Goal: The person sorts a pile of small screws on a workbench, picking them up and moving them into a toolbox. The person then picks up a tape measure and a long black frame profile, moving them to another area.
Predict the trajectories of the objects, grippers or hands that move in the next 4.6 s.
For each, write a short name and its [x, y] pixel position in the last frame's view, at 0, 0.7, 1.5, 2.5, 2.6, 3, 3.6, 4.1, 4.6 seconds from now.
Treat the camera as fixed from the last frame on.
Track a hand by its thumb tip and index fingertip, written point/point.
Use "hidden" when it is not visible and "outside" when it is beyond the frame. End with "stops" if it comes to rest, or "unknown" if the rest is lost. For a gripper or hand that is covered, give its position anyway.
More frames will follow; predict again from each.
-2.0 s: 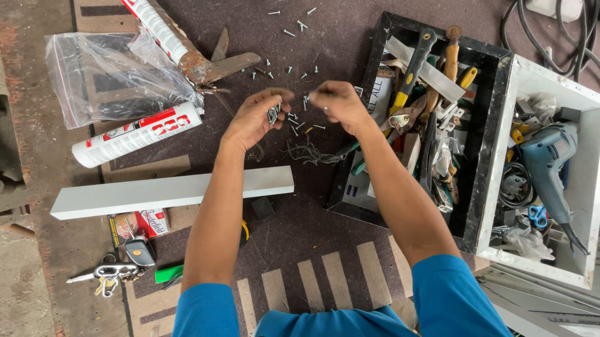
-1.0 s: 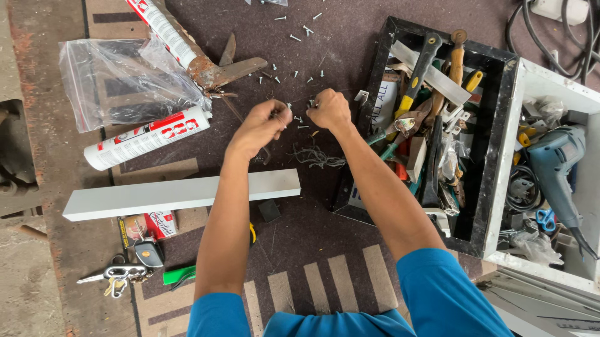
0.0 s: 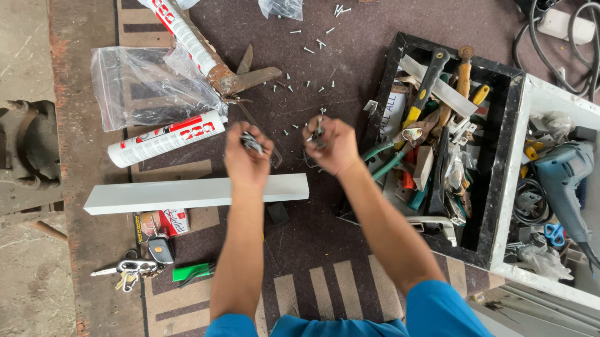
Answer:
handful of long screws: [251, 142] [318, 177] [414, 247] [411, 266] [409, 268] [399, 270] [390, 264] [350, 214] [391, 230]
left hand: [236, 125]/[245, 128] [324, 171]/[324, 162] [290, 64]/[292, 58] [292, 36]/[289, 34] [297, 44]/[296, 40] [283, 58]/[285, 55] [294, 30]/[294, 24] [355, 186]/[364, 182] [395, 246]/[410, 238]
right hand: [324, 124]/[315, 129] [325, 165]/[313, 167] [433, 229]/[411, 240] [421, 242]/[409, 260] [420, 243]/[407, 262] [410, 244]/[397, 263] [400, 239]/[387, 257] [370, 200]/[357, 205] [391, 210]/[384, 211]

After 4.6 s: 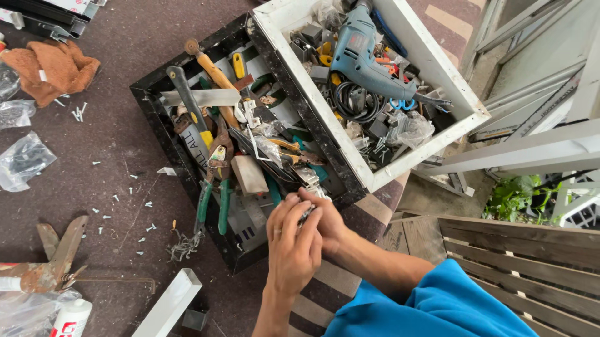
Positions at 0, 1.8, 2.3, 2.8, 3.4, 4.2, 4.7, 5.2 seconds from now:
orange-brown cloth: [52, 70] [70, 41] [150, 30] stops
right hand: [303, 187]/[295, 198] outside [83, 77]/[78, 65] [123, 114]/[123, 108] [120, 124]/[121, 127] [122, 110]/[119, 119] [130, 122]/[129, 123] [125, 137]/[122, 136]

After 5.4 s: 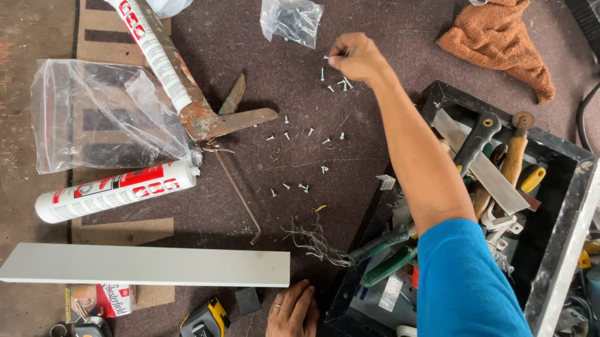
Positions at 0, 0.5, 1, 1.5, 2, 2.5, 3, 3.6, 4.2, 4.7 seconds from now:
small bunch of long screws: [344, 83] [352, 46] [359, 54] [368, 64] [514, 217] [534, 288] hidden hidden hidden hidden
left hand: [311, 300]/[310, 289] [307, 295]/[308, 283] [304, 290]/[305, 276] [304, 275]/[305, 262] [293, 251]/[295, 238] [268, 246]/[271, 235] [260, 154]/[259, 137] [246, 113]/[246, 88] [267, 116]/[272, 108] [268, 93]/[270, 89]
right hand: [332, 62]/[333, 59] [350, 41]/[343, 40] [342, 87]/[341, 84] [373, 54]/[365, 59] [504, 235]/[497, 225] [550, 311]/[541, 289] [377, 181]/[372, 171] [318, 82]/[316, 66] [342, 96]/[338, 92] [344, 90]/[337, 86]

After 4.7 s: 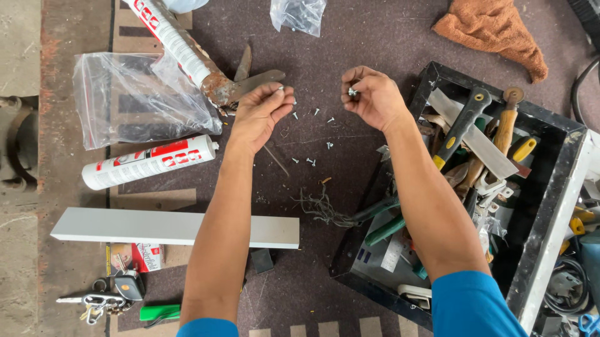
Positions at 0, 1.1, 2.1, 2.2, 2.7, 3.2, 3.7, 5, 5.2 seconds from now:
bunch of short silver screws: [317, 131] [346, 108] [309, 147] [311, 144] [327, 125] [321, 134] [179, 331] outside outside
left hand: [281, 90]/[283, 86] [298, 104]/[295, 99] [282, 143]/[277, 139] [276, 146]/[271, 141] [275, 133]/[277, 130] [272, 148]/[272, 147] [161, 323]/[174, 321] outside outside
right hand: [353, 85]/[346, 82] [349, 97]/[346, 93] [306, 155]/[309, 142] [308, 150]/[308, 142] [336, 110]/[329, 110] [312, 117]/[312, 121] [297, 105]/[300, 100] [257, 249]/[258, 247] [304, 258]/[318, 260]

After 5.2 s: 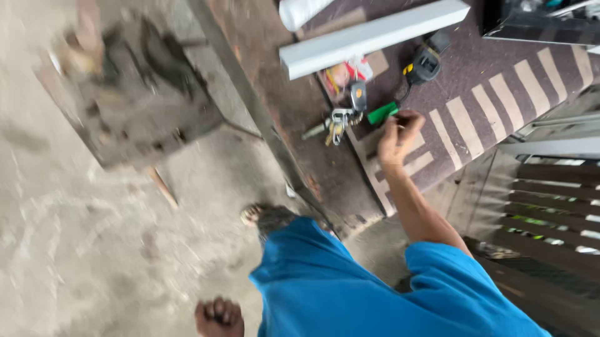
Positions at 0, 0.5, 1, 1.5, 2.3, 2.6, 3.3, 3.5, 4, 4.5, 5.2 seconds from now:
black and yellow tape measure: [423, 66] [454, 77] [126, 171] outside outside outside outside outside outside outside outside
bunch of short silver screws: [220, 316] [146, 286] [56, 301] [19, 239] outside hidden hidden hidden hidden hidden outside
left hand: [196, 293]/[209, 303] [125, 262]/[136, 275] [41, 271]/[49, 286] [6, 227]/[10, 223] outside outside outside outside outside outside outside
right hand: [392, 119]/[403, 115] [463, 61]/[475, 61] [230, 152]/[213, 138] [99, 149]/[93, 151] outside outside outside outside outside/[263, 24] outside outside

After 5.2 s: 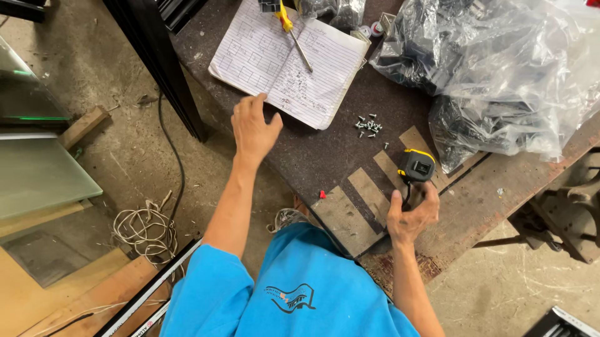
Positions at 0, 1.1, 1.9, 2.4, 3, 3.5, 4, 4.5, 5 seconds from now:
black and yellow tape measure: [417, 166] [420, 166] [427, 167] [424, 166] [424, 168] [426, 169] [438, 172] [422, 158] [422, 158]
open notebook: [288, 61] [320, 24] stops
left hand: [277, 116]/[263, 94] [288, 88]/[285, 75] [294, 120]/[292, 116] [363, 120]/[367, 113] [358, 125]/[369, 114] [323, 214]/[323, 208] [263, 236]/[258, 224] [257, 289]/[250, 286] [207, 204]/[202, 196]
right hand: [395, 193]/[425, 184] [402, 191]/[430, 183] [399, 193]/[425, 185] [398, 191]/[417, 183] [403, 194]/[421, 187] [402, 191]/[419, 182] [406, 167]/[425, 152] [395, 141]/[433, 125] [248, 67]/[303, 7]

